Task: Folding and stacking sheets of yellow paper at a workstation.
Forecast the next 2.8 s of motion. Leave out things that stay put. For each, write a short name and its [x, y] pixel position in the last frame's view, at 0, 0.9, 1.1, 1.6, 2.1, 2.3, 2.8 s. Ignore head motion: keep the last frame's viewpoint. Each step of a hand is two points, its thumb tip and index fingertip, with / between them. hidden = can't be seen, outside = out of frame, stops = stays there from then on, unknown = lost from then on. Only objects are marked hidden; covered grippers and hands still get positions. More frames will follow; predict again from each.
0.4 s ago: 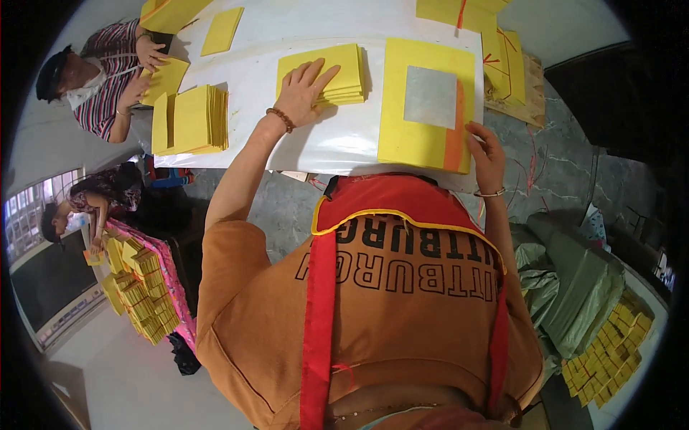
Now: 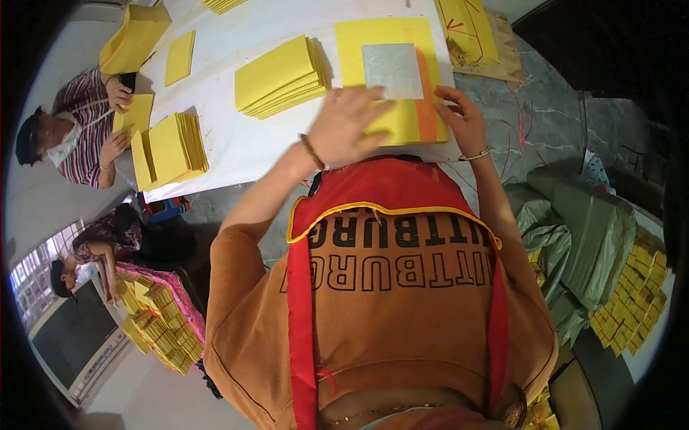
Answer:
yellow paper sheet with silver foil square and orange stripe: [391, 78] [396, 77] [397, 75] [393, 73] [397, 80] [395, 99] [395, 80]
left hand: [376, 128]/[389, 97] [398, 128]/[395, 124] [395, 125]/[392, 122] [391, 114]/[389, 116] [358, 105]/[371, 92] [357, 126]/[367, 115] [362, 87]/[344, 55]
right hand: [439, 104]/[439, 89] [437, 105]/[436, 89] [441, 102]/[436, 89] [441, 115]/[435, 101] [440, 108]/[436, 95] [438, 129]/[430, 116] [431, 100]/[436, 77]

